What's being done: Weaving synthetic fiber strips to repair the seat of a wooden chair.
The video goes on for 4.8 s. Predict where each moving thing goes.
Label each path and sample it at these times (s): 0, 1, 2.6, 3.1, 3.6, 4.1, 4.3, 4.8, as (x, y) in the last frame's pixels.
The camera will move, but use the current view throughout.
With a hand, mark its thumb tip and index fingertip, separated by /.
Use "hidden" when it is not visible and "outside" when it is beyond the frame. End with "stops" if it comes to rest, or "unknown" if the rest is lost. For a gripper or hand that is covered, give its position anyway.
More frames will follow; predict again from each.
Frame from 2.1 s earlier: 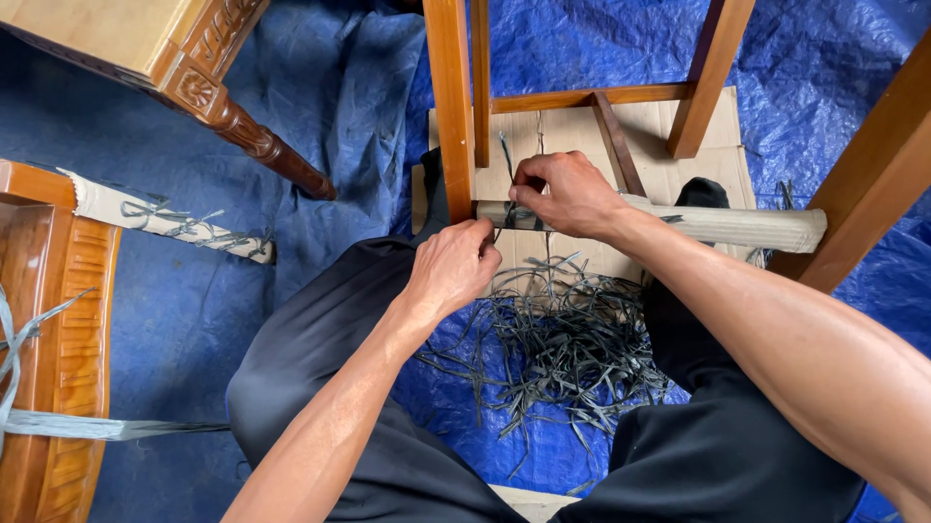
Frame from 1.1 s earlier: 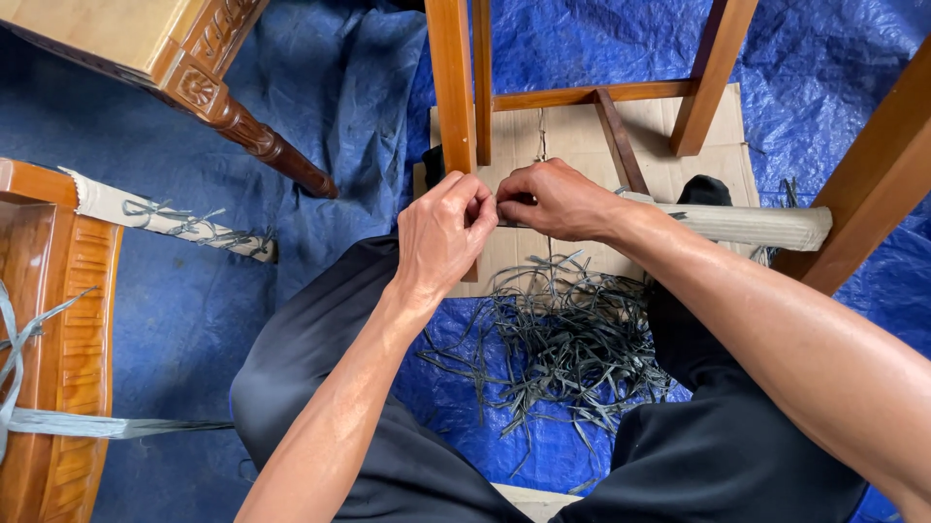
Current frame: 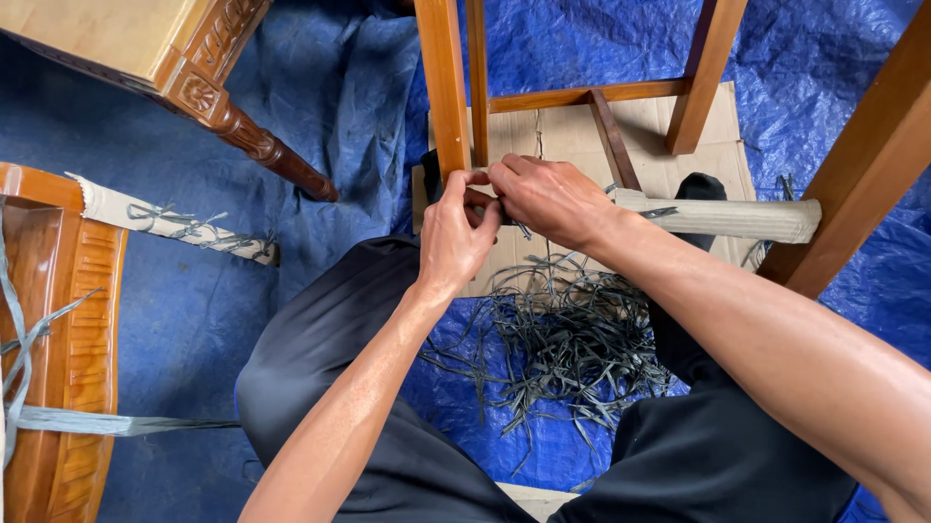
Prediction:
left hand: (497, 204)/(484, 184) (490, 217)/(483, 214) unknown
right hand: (505, 198)/(502, 182) (525, 211)/(536, 200) (696, 240)/(704, 234) (618, 352)/(628, 324) (583, 355)/(580, 352) (583, 387)/(586, 369) (583, 388)/(587, 363) (586, 349)/(599, 328)

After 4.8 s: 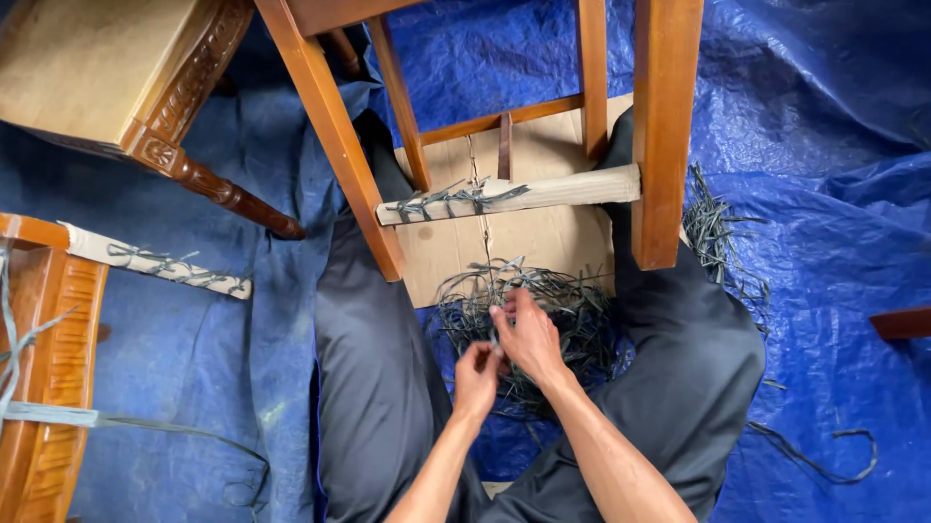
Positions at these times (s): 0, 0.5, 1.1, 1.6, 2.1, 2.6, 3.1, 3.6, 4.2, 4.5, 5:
dark gray fiber strip: (496, 341) (503, 304) (492, 304) (546, 250) (514, 184) (513, 192) (513, 166) (492, 194) (500, 160) (507, 177) (510, 179)
left hand: (498, 347)/(499, 351) (500, 307)/(502, 308) (491, 312)/(495, 311) (486, 238)/(474, 206) (485, 180)/(489, 172) (483, 196)/(487, 195) (518, 160)/(508, 165) (496, 186)/(495, 176) (499, 164)/(493, 162) (498, 151)/(495, 155) (503, 150)/(498, 157)
right hand: (498, 311)/(513, 294) (513, 310)/(517, 298) (492, 331)/(485, 329) (546, 259)/(534, 258) (523, 191)/(520, 187) (517, 192)/(512, 177) (520, 200)/(514, 202) (514, 224)/(513, 231) (538, 129)/(536, 132) (521, 209)/(525, 196) (523, 186)/(522, 172)

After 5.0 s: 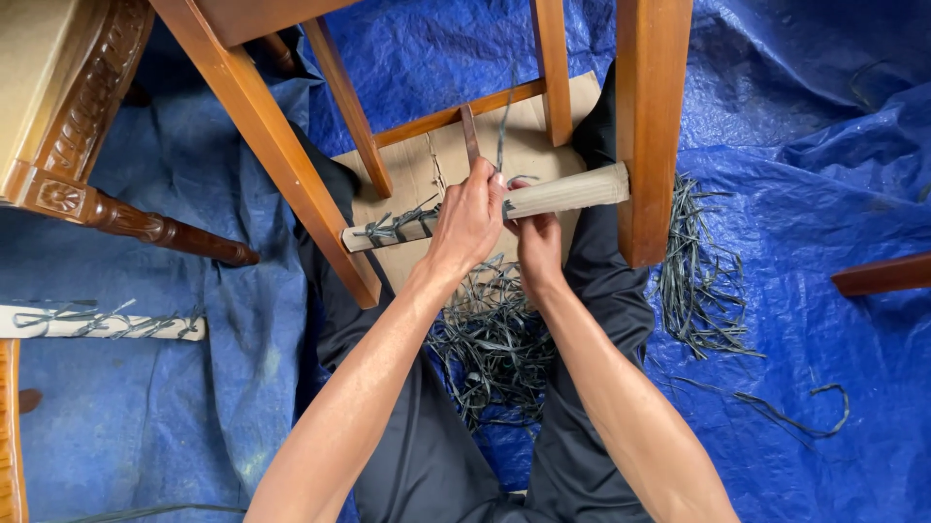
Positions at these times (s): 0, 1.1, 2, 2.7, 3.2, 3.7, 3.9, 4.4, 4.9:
left hand: (500, 175)/(493, 181) (505, 245)/(505, 246) (497, 249)/(494, 234) (514, 253)/(520, 257) (488, 216)/(479, 224) (488, 224)/(494, 189) (500, 217)/(499, 193) (501, 209)/(506, 210) (501, 247)/(497, 258)
right hand: (517, 204)/(512, 187) (510, 274)/(509, 271) (508, 168)/(511, 161) (502, 152)/(512, 163) (508, 217)/(502, 207) (505, 214)/(510, 212) (519, 220)/(513, 210) (527, 207)/(521, 197) (519, 166)/(533, 165)

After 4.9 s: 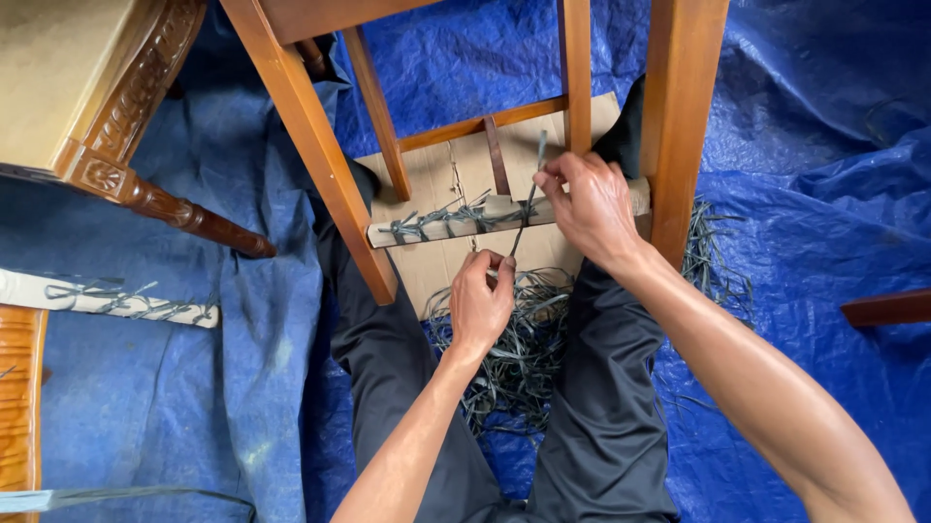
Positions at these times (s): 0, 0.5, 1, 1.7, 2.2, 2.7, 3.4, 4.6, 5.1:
left hand: (512, 257)/(507, 268) (520, 267)/(511, 277) (535, 258)/(524, 269) (520, 221)/(519, 212) (519, 225)/(520, 214) (521, 221)/(519, 213) (511, 225)/(513, 214) (463, 271)/(464, 260) (503, 217)/(506, 199)
right hand: (534, 180)/(548, 179) (523, 196)/(532, 196) (526, 243)/(524, 229) (531, 229)/(532, 221) (535, 220)/(539, 220) (526, 222)/(525, 222) (523, 226)/(522, 224) (528, 322)/(533, 325) (588, 256)/(572, 268)

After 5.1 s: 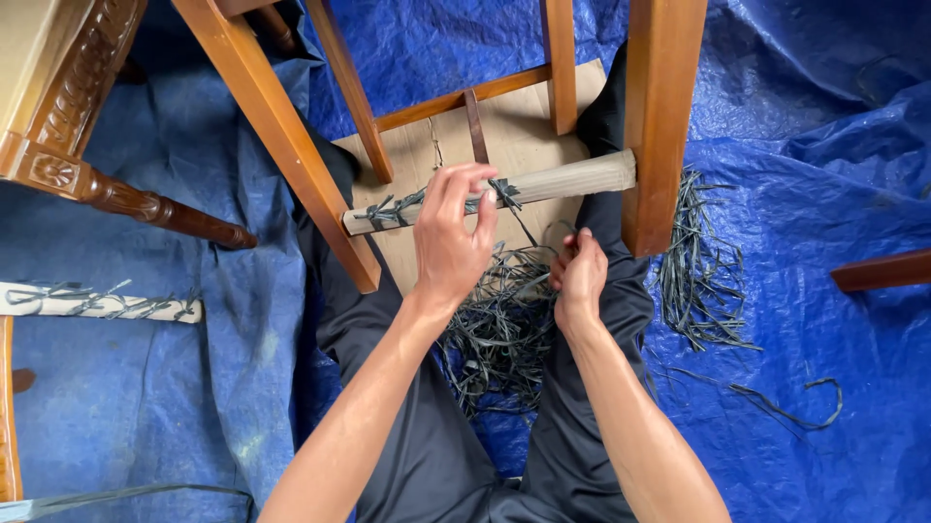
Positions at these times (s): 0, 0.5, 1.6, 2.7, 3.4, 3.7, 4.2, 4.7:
dark gray fiber strip: (564, 237) (527, 152) (544, 167) (529, 166) (541, 179) (556, 194) (544, 183) (568, 174)
left hand: (488, 193)/(491, 174) (539, 159)/(520, 165) (537, 194)/(539, 177) (535, 142)/(523, 148) (543, 145)/(535, 143) (543, 192)/(552, 178) (549, 221)/(560, 204) (547, 194)/(560, 164)
right hand: (581, 231)/(564, 244) (531, 180)/(523, 190) (543, 107)/(541, 130) (529, 207)/(527, 202) (544, 215)/(540, 218) (561, 202)/(567, 197) (549, 186)/(549, 175) (554, 179)/(551, 174)

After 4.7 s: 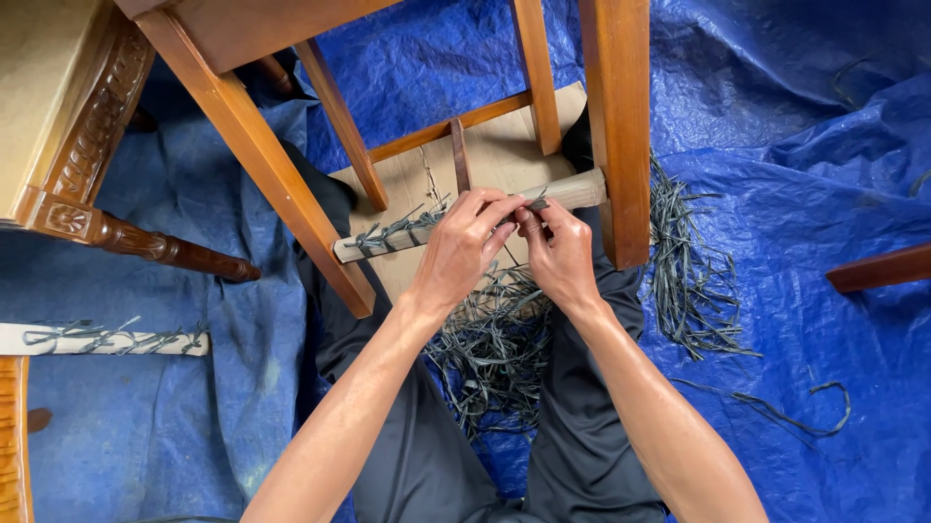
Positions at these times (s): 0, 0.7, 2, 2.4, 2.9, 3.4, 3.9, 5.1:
dark gray fiber strip: (531, 205) (529, 204) (521, 206) (512, 208) (517, 204) (514, 203) (514, 198) (515, 210)
left hand: (511, 225)/(518, 197) (498, 213)/(512, 202) (516, 194)/(511, 196) (507, 186)/(499, 187) (510, 215)/(504, 209) (512, 202)/(505, 197) (507, 212)/(502, 209) (511, 199)/(522, 193)
right hand: (520, 210)/(517, 204) (520, 217)/(518, 216) (520, 215)/(531, 212) (520, 241)/(528, 244) (525, 195)/(529, 197) (511, 207)/(514, 198) (519, 196)/(520, 203) (528, 205)/(531, 202)

